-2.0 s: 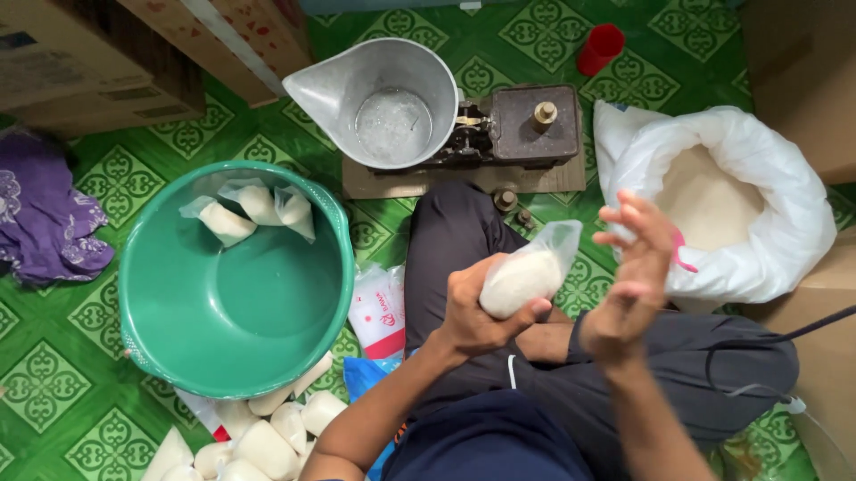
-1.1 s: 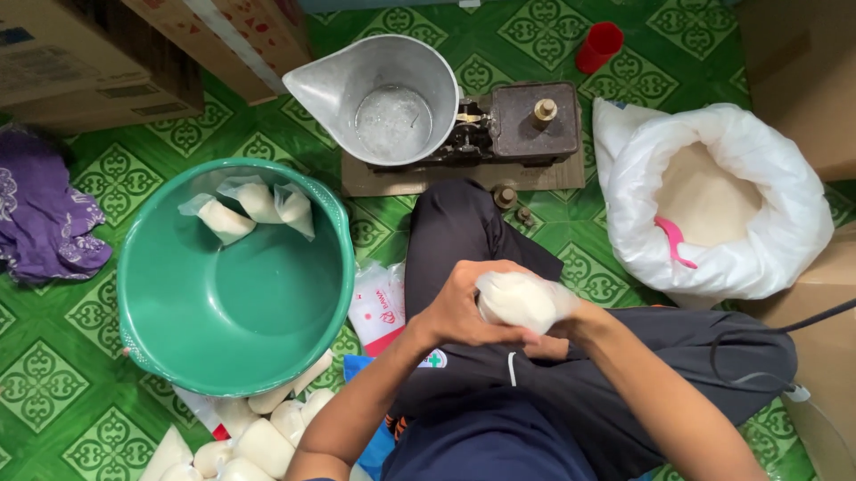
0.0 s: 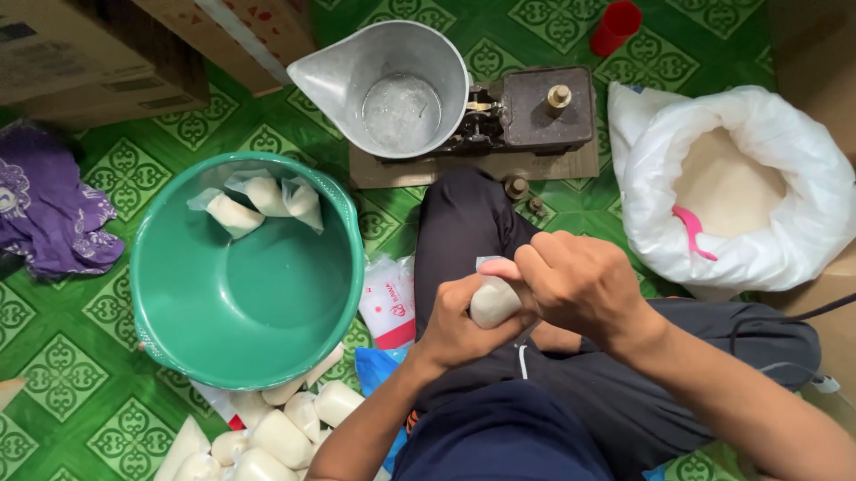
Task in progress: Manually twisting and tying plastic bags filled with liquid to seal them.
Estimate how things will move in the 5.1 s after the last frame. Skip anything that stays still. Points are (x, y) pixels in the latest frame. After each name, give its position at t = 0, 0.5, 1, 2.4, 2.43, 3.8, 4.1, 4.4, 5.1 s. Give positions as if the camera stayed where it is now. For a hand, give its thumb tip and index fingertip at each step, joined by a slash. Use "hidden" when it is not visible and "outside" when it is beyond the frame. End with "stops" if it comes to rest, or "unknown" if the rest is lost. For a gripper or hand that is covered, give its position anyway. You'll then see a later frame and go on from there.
small clear plastic bag with white filling: (494, 302) (506, 331) (459, 232) (478, 241) (478, 242) (476, 254) (479, 272) (490, 290) (478, 283)
left hand: (533, 321)/(515, 292) (516, 357)/(510, 321) (457, 241)/(453, 237) (456, 262)/(451, 253) (456, 262)/(451, 253) (455, 250)/(455, 251) (457, 267)/(456, 260) (461, 286)/(458, 286) (471, 279)/(464, 306)
right hand: (517, 252)/(543, 276) (514, 288)/(581, 281) (457, 241)/(482, 244) (496, 247)/(502, 244) (496, 250)/(504, 244) (499, 253)/(490, 235) (502, 263)/(497, 252) (515, 285)/(514, 279) (488, 279)/(507, 298)

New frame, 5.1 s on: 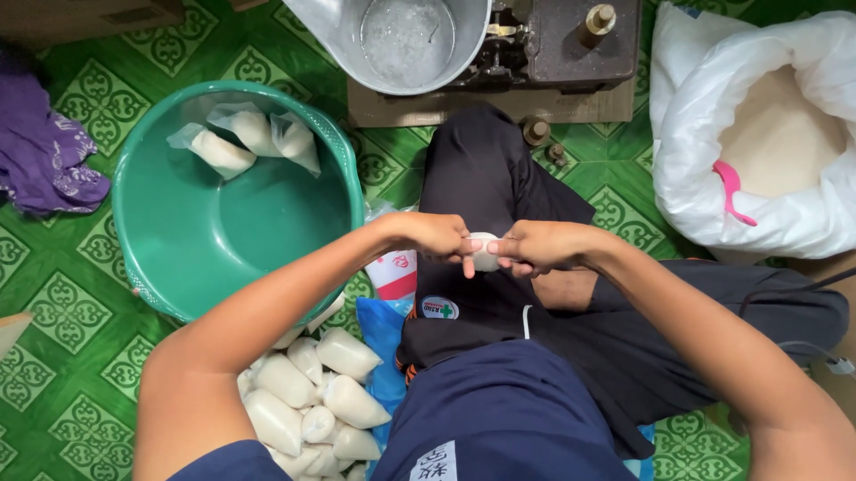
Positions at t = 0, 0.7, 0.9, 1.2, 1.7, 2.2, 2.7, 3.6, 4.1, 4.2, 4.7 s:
small clear plastic bag with white filling: (483, 250) (480, 267) (478, 269) (475, 270) (499, 240) (555, 318) outside (561, 398) (555, 257) (560, 230) (617, 359)
left hand: (475, 246)/(466, 274) (477, 271)/(480, 293) (477, 283)/(481, 302) (475, 288)/(479, 307) (495, 247)/(474, 267) (722, 354)/(697, 336) outside (564, 373)/(495, 368) (556, 279)/(528, 285) (556, 247)/(523, 255) (549, 324)/(539, 308)
right hand: (493, 245)/(513, 267) (491, 266)/(492, 292) (487, 275)/(490, 297) (487, 280)/(487, 300) (502, 258)/(496, 273) (630, 314)/(632, 317) (612, 422)/(612, 426) (580, 351)/(614, 369) (568, 281)/(581, 324) (556, 245)/(568, 289) (528, 251)/(537, 257)

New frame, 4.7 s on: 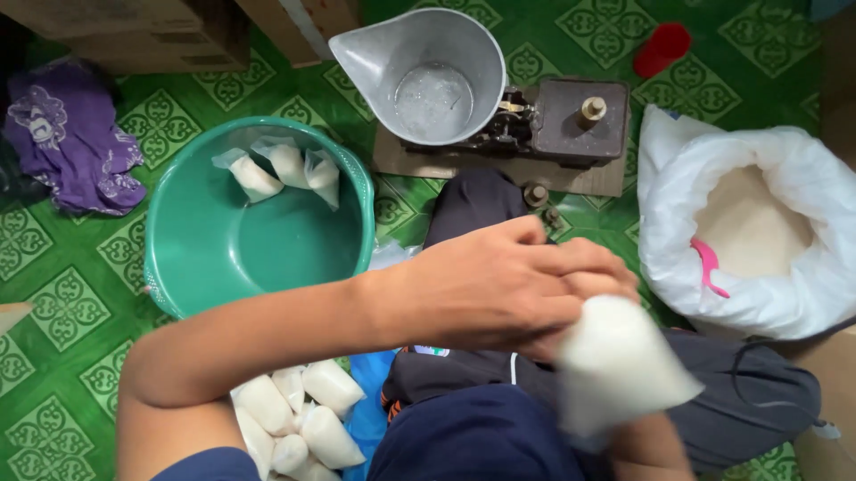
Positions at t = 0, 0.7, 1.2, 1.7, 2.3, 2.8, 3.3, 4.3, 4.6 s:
small clear plastic bag with white filling: (618, 363) (494, 231) (489, 232) (490, 233) (485, 233) (488, 232) (490, 225) (487, 220) (487, 218)
left hand: (563, 321)/(556, 307) (480, 230)/(481, 250) (484, 228)/(490, 236) (487, 228)/(471, 209) (490, 231)/(489, 224) (486, 230)/(475, 218) (490, 229)/(480, 226) (476, 215)/(467, 222) (499, 228)/(485, 215)
right hand: (545, 271)/(552, 277) (513, 230)/(523, 251) (506, 226)/(498, 239) (504, 234)/(499, 227) (491, 226)/(487, 219) (495, 224)/(494, 228) (491, 219)/(499, 228) (503, 224)/(507, 227) (497, 224)/(496, 221)

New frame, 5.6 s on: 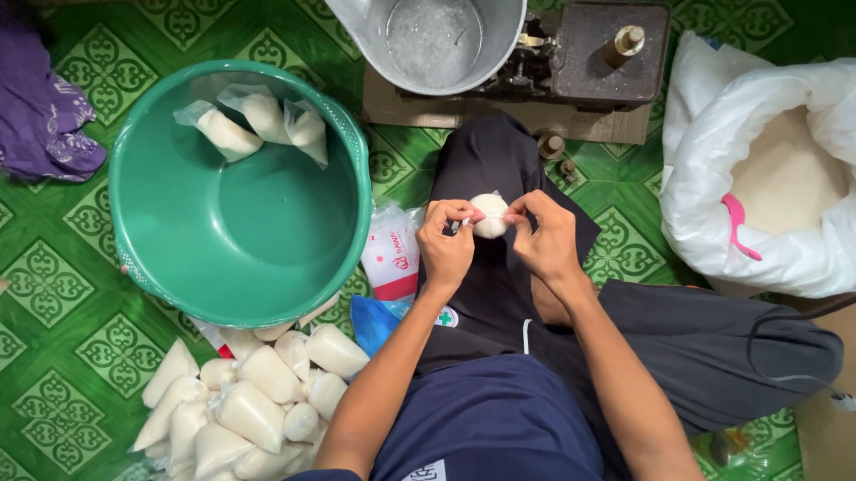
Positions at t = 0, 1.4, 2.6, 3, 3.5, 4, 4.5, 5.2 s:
small clear plastic bag with white filling: (488, 215) (484, 213) (480, 203) (485, 199) (480, 202) (478, 204) (416, 222) (241, 365)
left hand: (484, 209)/(470, 222) (488, 203)/(488, 170) (482, 208)/(484, 197) (492, 209)/(489, 204) (480, 192)/(472, 196) (494, 218)/(482, 166) (391, 213)/(421, 215) (263, 369)/(221, 369)
right hand: (501, 211)/(509, 221) (492, 208)/(486, 199) (485, 206)/(494, 219) (490, 203)/(498, 219) (483, 204)/(496, 211) (493, 209)/(502, 214) (508, 180)/(495, 187) (407, 226)/(420, 212)

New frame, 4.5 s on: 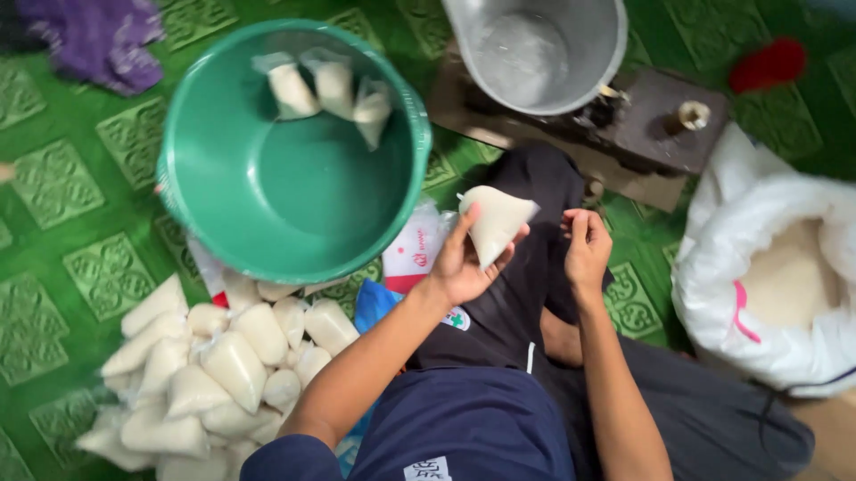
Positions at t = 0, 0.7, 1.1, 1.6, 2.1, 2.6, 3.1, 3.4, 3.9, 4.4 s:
small clear plastic bag with white filling: (494, 220) (270, 300) (242, 311) (226, 277) hidden hidden hidden hidden hidden hidden
small clear plastic bag with white filling: (372, 112) (372, 112) (372, 112) (372, 112) (372, 112) (388, 120) (447, 195) (486, 247) (551, 310) (570, 325)
left hand: (475, 204)/(498, 216) (291, 311)/(248, 299) (262, 313)/(223, 317) (241, 271)/(218, 273) (319, 143)/(300, 119) (373, 120)/(367, 124) (436, 204)/(421, 210) (495, 281)/(474, 284) (528, 423)/(512, 296) (599, 427)/(631, 351)
right hand: (581, 213)/(564, 215) (461, 225)/(475, 216) (454, 227)/(466, 220) (466, 224)/(473, 219) (470, 228)/(474, 222) (468, 239)/(469, 232) (453, 197)/(449, 172) (509, 252)/(507, 265) (625, 355)/(588, 369) (700, 413)/(681, 422)

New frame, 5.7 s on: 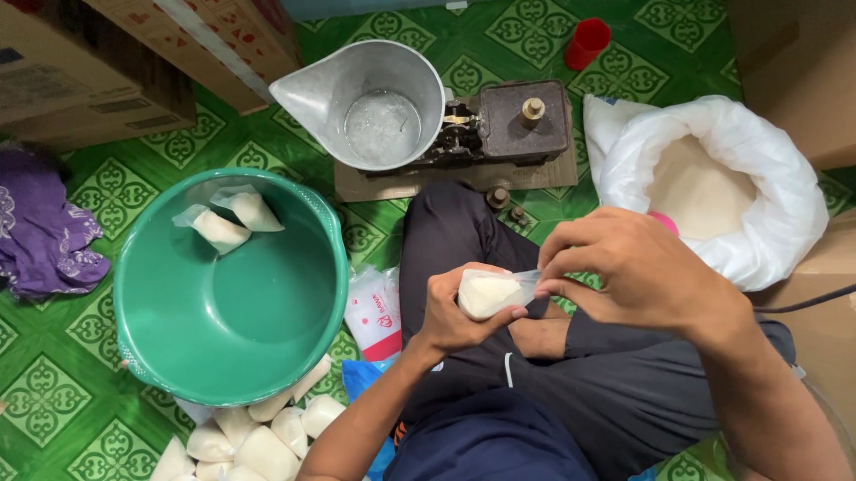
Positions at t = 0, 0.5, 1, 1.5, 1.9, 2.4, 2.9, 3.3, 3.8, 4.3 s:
small clear plastic bag with white filling: (491, 293) (490, 295) (492, 315) (506, 368) (505, 308) (498, 275) (509, 276) (487, 290) (472, 291) (463, 312)
left hand: (519, 309)/(505, 277) (524, 311)/(511, 284) (534, 332)/(511, 304) (521, 395)/(518, 349) (533, 325)/(518, 289) (529, 288)/(507, 258) (502, 334)/(489, 224) (511, 325)/(500, 288) (507, 313)/(497, 276) (510, 320)/(492, 305)
right hand: (555, 285)/(555, 282) (482, 287)/(521, 273) (512, 270)/(536, 293) (528, 318)/(579, 314) (525, 300)/(548, 253) (531, 305)/(507, 267) (510, 267)/(478, 247) (494, 274)/(479, 275) (501, 267)/(501, 268) (476, 268)/(496, 281)

